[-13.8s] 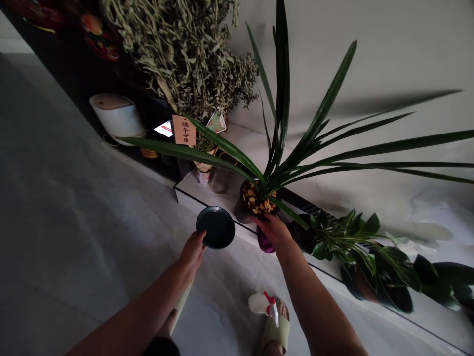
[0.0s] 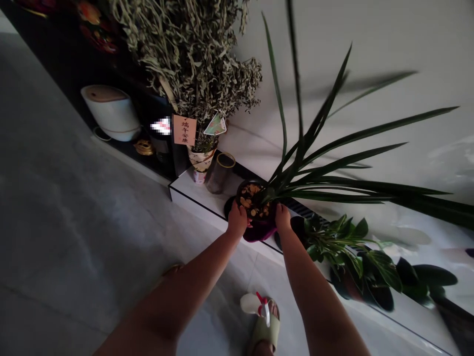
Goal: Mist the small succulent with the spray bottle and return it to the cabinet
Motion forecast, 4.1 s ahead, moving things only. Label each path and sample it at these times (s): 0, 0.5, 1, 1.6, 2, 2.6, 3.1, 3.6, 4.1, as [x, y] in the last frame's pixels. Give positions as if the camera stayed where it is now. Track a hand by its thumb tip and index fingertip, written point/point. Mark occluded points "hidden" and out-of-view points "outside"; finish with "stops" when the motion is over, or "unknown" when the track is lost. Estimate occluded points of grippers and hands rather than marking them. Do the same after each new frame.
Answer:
purple cloth: hidden [264, 226] [265, 225] [266, 223] [266, 225] [277, 226] [278, 250] [290, 275] [236, 281]
left hand: [242, 205]/[242, 200] [246, 208]/[241, 204] [242, 207]/[239, 198] [245, 208]/[239, 199] [245, 208]/[237, 200] [275, 226]/[276, 219] [259, 203]/[257, 206] [252, 207]/[259, 201] [235, 271]/[237, 259]

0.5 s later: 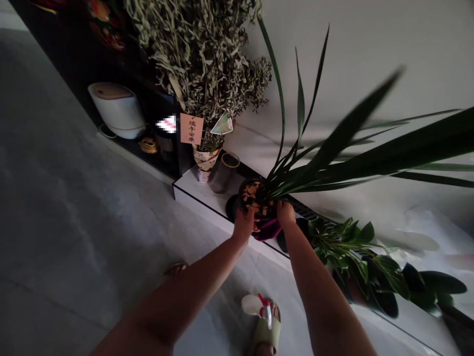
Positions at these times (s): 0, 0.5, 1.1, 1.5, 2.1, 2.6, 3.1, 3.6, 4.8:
purple cloth: [267, 227] [268, 226] [270, 224] [270, 227] [282, 228] [283, 252] [296, 278] [241, 283] [259, 248]
left hand: [250, 208]/[245, 204] [247, 207]/[244, 198] [249, 209]/[243, 199] [249, 208]/[241, 200] [280, 228]/[281, 221] [264, 204]/[262, 207] [257, 208]/[264, 202] [239, 272]/[240, 260] [222, 236]/[213, 222]

